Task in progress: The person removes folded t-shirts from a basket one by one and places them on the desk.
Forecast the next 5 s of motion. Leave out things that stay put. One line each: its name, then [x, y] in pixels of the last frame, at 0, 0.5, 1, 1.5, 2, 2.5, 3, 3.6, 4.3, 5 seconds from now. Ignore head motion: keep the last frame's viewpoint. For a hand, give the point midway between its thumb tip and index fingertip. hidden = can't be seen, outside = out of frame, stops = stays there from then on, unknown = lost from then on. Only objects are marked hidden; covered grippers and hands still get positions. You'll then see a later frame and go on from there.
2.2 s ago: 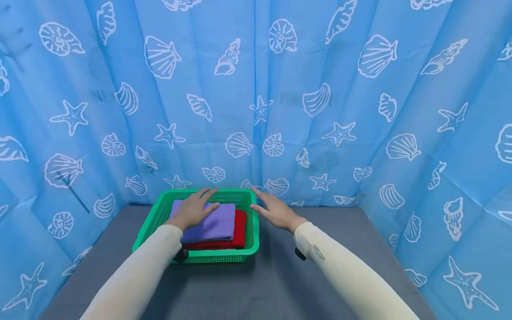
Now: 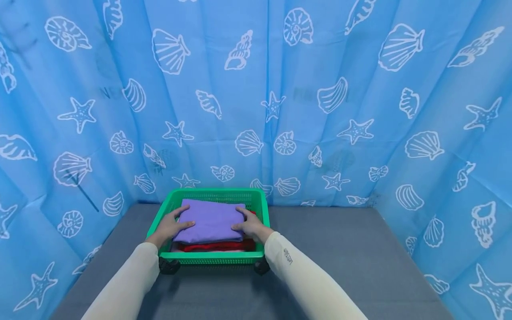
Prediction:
folded purple t-shirt: [210, 220] [209, 220] [211, 219] [215, 215] [224, 212] [235, 210] [245, 209] [258, 210] [272, 208] [285, 208]
left hand: [196, 214] [195, 213] [195, 210] [199, 207] [206, 204] [217, 201] [228, 201] [240, 201] [252, 200] [265, 199]
right hand: [239, 218] [240, 216] [241, 211] [245, 207] [254, 205] [264, 203] [275, 202] [288, 204] [303, 204] [315, 205]

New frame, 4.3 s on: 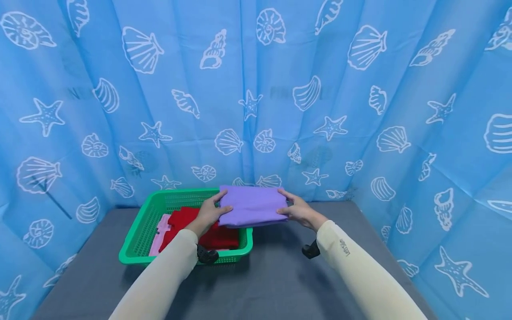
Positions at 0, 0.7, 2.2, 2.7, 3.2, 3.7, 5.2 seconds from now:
folded purple t-shirt: [253, 205] [266, 205] [292, 207] [296, 212] [296, 217] stops
left hand: [234, 198] [246, 197] [273, 200] [278, 207] [279, 213] [282, 214] [282, 222]
right hand: [283, 200] [295, 200] [320, 203] [325, 208] [325, 212] stops

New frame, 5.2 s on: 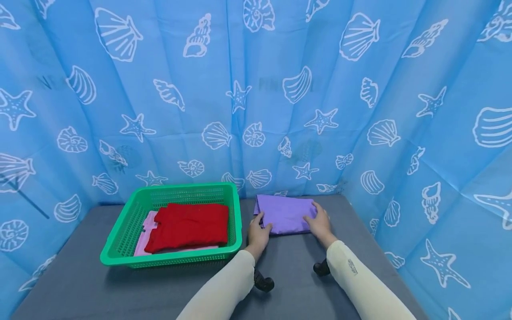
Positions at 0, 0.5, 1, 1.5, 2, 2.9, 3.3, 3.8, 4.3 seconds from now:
left hand: [272, 218] [270, 228] [275, 235] [251, 226] [223, 216] [175, 206] [172, 210] [172, 217] [173, 219]
right hand: [314, 209] [299, 211] [285, 215] [266, 213] [236, 213] [221, 211] [221, 211] stops

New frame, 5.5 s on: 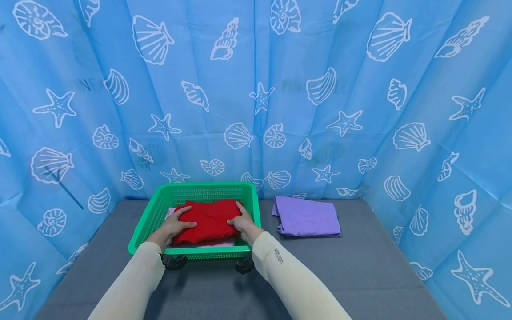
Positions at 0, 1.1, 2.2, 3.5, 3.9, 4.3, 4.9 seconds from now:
folded red t-shirt: [207, 221] [207, 217] [209, 211] [224, 219] [230, 222] [236, 223] [247, 225]
left hand: [198, 215] [195, 213] [193, 205] [208, 214] [213, 216] [219, 217] [228, 219]
right hand: [237, 212] [236, 208] [239, 200] [258, 208] [264, 210] [270, 212] [280, 214]

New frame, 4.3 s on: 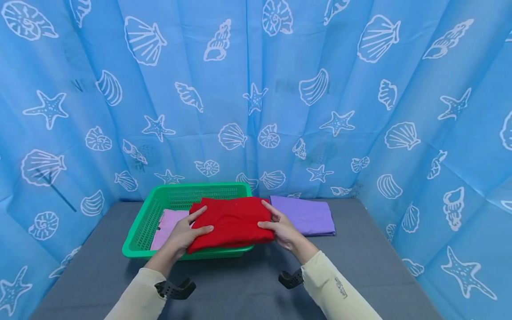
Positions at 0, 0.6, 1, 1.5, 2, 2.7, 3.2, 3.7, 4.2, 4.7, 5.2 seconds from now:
folded red t-shirt: [230, 223] [241, 225] [248, 225] [257, 226] [264, 227] [275, 228] [282, 230] [295, 233] [306, 237] [319, 244] [328, 251]
left hand: [214, 218] [223, 219] [229, 219] [238, 220] [244, 221] [254, 221] [261, 222] [273, 226] [284, 231] [298, 240] [309, 248]
right hand: [264, 212] [274, 213] [280, 214] [289, 215] unknown

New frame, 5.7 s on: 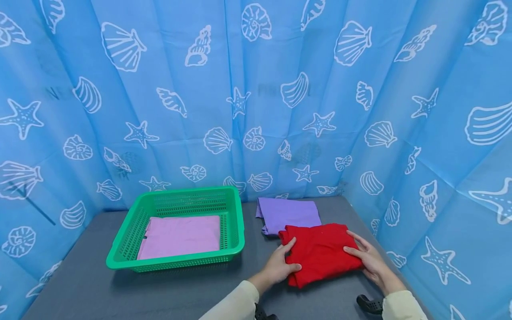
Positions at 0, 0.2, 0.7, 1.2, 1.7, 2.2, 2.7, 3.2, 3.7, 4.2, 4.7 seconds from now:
folded red t-shirt: [321, 253] [323, 254] [330, 256] [337, 254] [343, 253] [345, 253] stops
left hand: [304, 252] [307, 253] [314, 253] [321, 252] [328, 254] [330, 254] [334, 255] [332, 258] [326, 266] [306, 273] [275, 264]
right hand: [351, 239] [354, 241] [360, 241] [367, 241] [373, 240] [377, 241] [382, 241] [382, 243] [374, 244] [349, 241] [321, 240]

